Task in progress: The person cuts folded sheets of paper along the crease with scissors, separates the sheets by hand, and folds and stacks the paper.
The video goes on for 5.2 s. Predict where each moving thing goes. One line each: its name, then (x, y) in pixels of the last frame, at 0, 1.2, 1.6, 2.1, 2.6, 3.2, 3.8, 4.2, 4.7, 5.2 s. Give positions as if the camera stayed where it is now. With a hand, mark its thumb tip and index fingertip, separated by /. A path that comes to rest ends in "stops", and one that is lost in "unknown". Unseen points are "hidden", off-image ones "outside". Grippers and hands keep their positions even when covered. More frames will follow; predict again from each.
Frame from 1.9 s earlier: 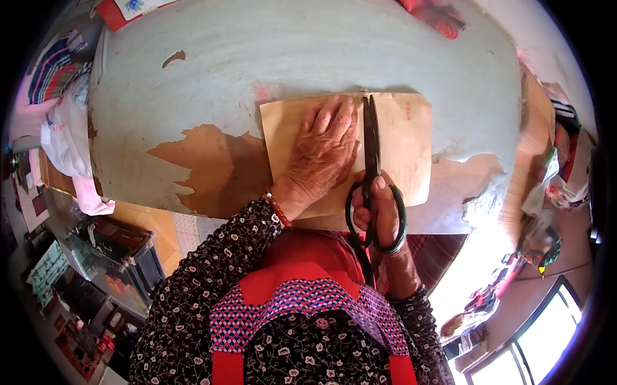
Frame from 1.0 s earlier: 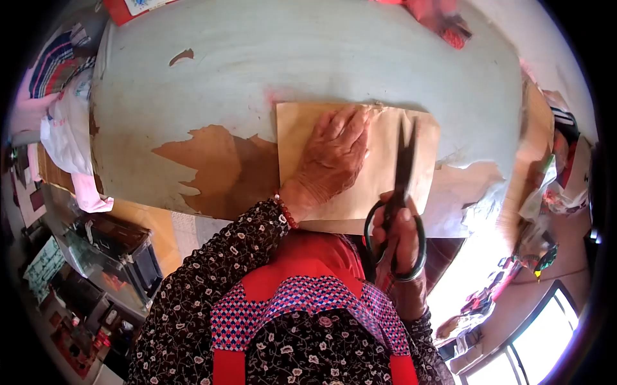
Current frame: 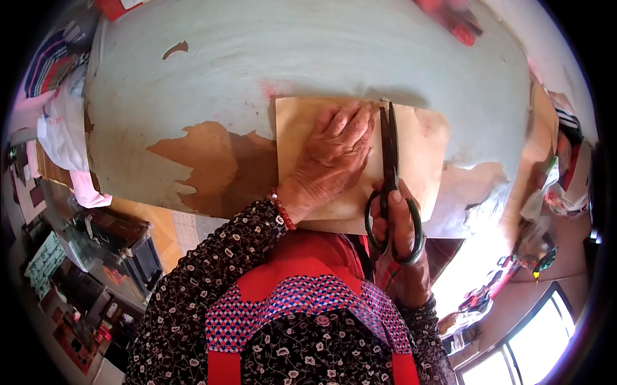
green-handled scissors: (390, 181) (405, 228) (389, 264) (375, 245) (374, 236) (372, 222) (379, 208) (380, 196) (374, 189) (374, 188)
brown-covered paper pad: (360, 160) (365, 148) (352, 143) (353, 143) (347, 133) (340, 125) (341, 127) (331, 122) (321, 120) (320, 137)
left hand: (364, 149)/(373, 116) (347, 85)/(334, 87) (341, 77)/(330, 77) (344, 73)/(332, 77) (321, 57)/(312, 62) (313, 45)/(302, 51) (325, 41)/(313, 46) (307, 33)/(296, 39) (309, 34)/(297, 35) (309, 55)/(296, 57)
right hand: (393, 189)/(376, 188) (393, 253)/(396, 219) (371, 288)/(384, 260) (355, 266)/(372, 232) (350, 257)/(369, 225) (352, 244)/(367, 213) (361, 235)/(373, 208) (360, 222)/(369, 195) (361, 216)/(367, 189) (351, 214)/(361, 186)

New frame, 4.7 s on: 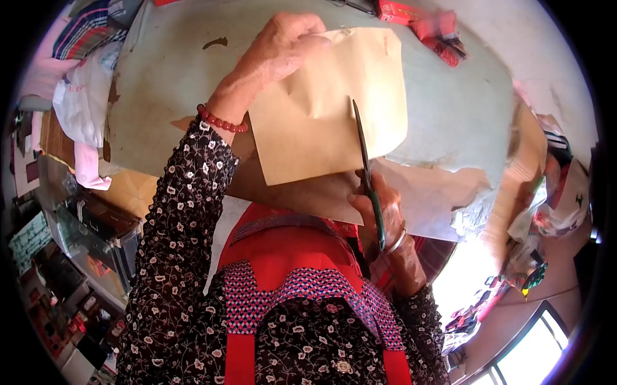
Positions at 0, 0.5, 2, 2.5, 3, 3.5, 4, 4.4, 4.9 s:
green-handled scissors: (367, 173) (359, 166) (359, 156) (354, 149) (362, 137) (369, 133) (365, 133) (378, 136) (451, 150)
brown-covered paper pad: (330, 106) (329, 118) (313, 155) (306, 160) (310, 155) (314, 171) (310, 179) (283, 159) (257, 123)
left hand: (328, 43)/(320, 43) (327, 57)/(317, 59) (341, 85)/(332, 89) (341, 88)/(332, 91) (348, 90)/(335, 96) (355, 106)/(343, 111) (348, 110)/(336, 117) (311, 103)/(302, 104) (319, 108)/(322, 92)
right hand: (356, 196)/(361, 174) (347, 188)/(357, 171) (342, 178)/(349, 151) (338, 164)/(345, 150) (340, 156)/(345, 142) (352, 145)/(348, 137) (342, 141)/(347, 143) (347, 152)/(364, 141) (433, 174)/(450, 151)

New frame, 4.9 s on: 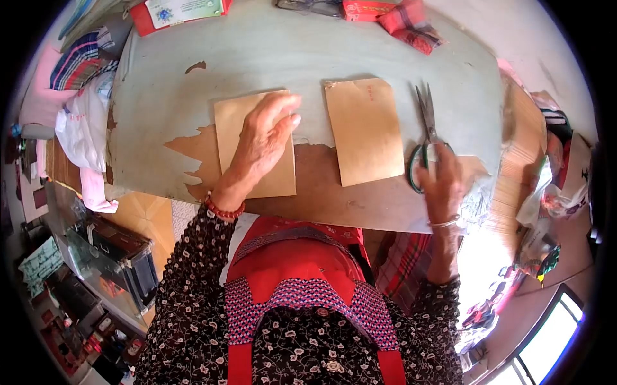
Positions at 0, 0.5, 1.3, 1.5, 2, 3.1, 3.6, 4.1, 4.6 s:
lined paper piece with printed brown cover: (365, 131) (339, 114) (373, 144) (390, 130) (388, 131) (435, 123) (402, 154) (394, 227) (433, 157)
white lined paper sheets: hidden hidden (309, 168) (325, 171) (327, 179) (386, 143) (359, 130) (302, 235) (312, 161)
left hand: (296, 117)/(297, 100) (289, 170)/(296, 159) (314, 114)/(317, 98) (334, 111)/(333, 98) (342, 131)/(334, 129) (371, 133)/(380, 123) (354, 155)/(360, 153) (308, 285)/(305, 276) (320, 154)/(331, 140)
right hand: (423, 168)/(438, 142) (348, 146)/(351, 141) (419, 142)/(418, 140) (440, 115)/(440, 117) (435, 103)/(436, 110) (398, 160)/(411, 123) (365, 171)/(379, 162) (383, 275)/(386, 268) (419, 168)/(403, 158)

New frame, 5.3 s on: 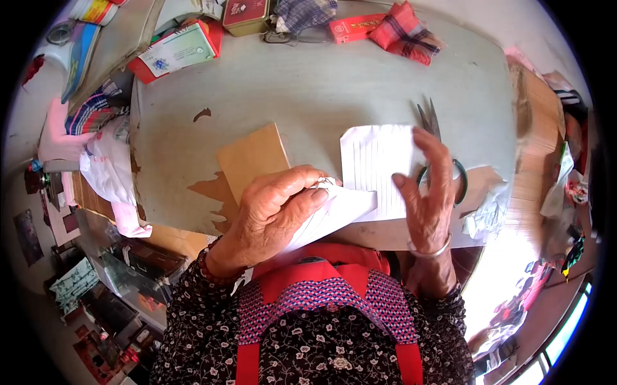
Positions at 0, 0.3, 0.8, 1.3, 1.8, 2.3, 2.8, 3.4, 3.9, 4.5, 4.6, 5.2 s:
white lined paper sheets: (326, 214) (325, 211) (316, 184) (317, 173) (314, 205) (298, 206) (303, 207) (311, 206) (323, 211) (321, 215) (319, 212) (317, 201)
left hand: (324, 196)/(327, 183) (323, 190)/(324, 177) (330, 193)/(313, 167) (303, 165)/(304, 155) (326, 188)/(314, 168) (301, 155)/(309, 166) (300, 168)/(297, 168) (310, 177)/(305, 168) (314, 191)/(311, 183) (314, 202)/(311, 199) (316, 198)/(312, 195) (307, 178)/(304, 167)
right hand: (391, 178)/(417, 138) (337, 215)/(342, 186) (336, 196)/(332, 176) (322, 224)/(326, 181) (328, 181)/(333, 170) (325, 178)/(322, 173) (324, 175)/(324, 173) (335, 169)/(343, 154) (323, 183)/(335, 175) (326, 206)/(332, 198) (328, 200)/(333, 192) (333, 186)/(334, 190)

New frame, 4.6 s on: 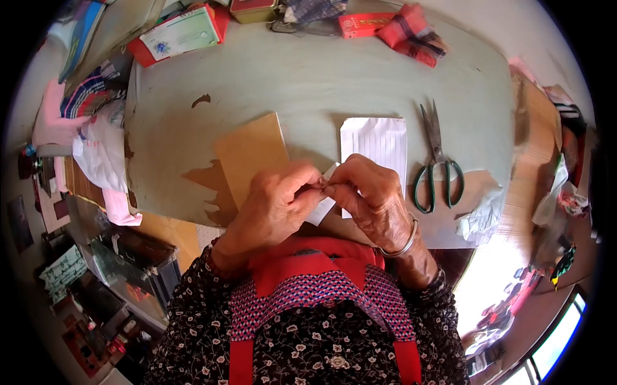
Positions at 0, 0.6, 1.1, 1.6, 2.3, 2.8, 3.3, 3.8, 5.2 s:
brown-covered paper pad: (252, 157) (252, 157) (252, 157) (252, 157) (252, 157) (252, 157) (252, 157) (294, 157) (352, 201)
lined paper piece with printed brown cover: (375, 151) (375, 151) (375, 151) (375, 151) (375, 151) (375, 151) (375, 151) (375, 151) (376, 192)
white lined paper sheets: (321, 204) (319, 193) (323, 183) (311, 187) (266, 178) (268, 187) (261, 166) (283, 179) (362, 185)
left hand: (318, 189)/(315, 186) (310, 169)/(308, 157) (318, 156)/(315, 151) (314, 148)/(315, 149) (229, 141)/(235, 137) (238, 150)/(239, 147) (250, 142)/(247, 111) (249, 149)/(246, 138) (328, 192)/(334, 162)
right hand: (330, 192)/(336, 184) (336, 178)/(336, 183) (335, 169)/(335, 165) (329, 157)/(330, 157) (382, 172)/(387, 168) (371, 178)/(372, 174) (372, 177)/(372, 173) (381, 181)/(382, 176) (438, 191)/(442, 188)

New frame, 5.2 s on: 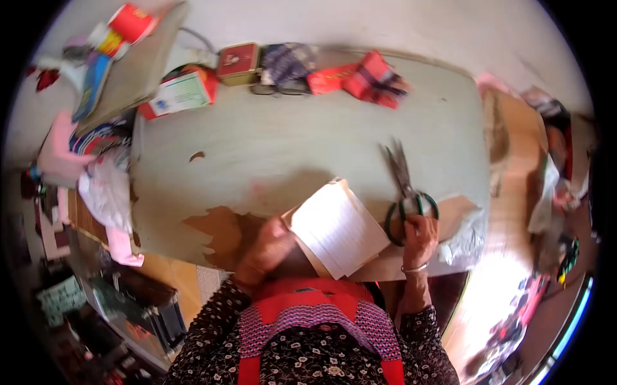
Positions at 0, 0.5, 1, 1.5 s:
green-handled scissors: (407, 191) (387, 152) (379, 140) (379, 140)
brown-covered paper pad: (326, 241) (345, 232) (265, 272) (250, 262)
lined paper piece with printed brown cover: (345, 231) (354, 227) (248, 277) (223, 259)
white lined paper sheets: (333, 226) (354, 228) (259, 269) hidden
left hand: (303, 235)/(308, 209) (329, 221)/(333, 211) (212, 278)/(215, 253) (212, 282)/(217, 257)
right hand: (409, 223)/(412, 220) (395, 175)/(396, 173) (378, 202)/(379, 200) (292, 208)/(292, 204)

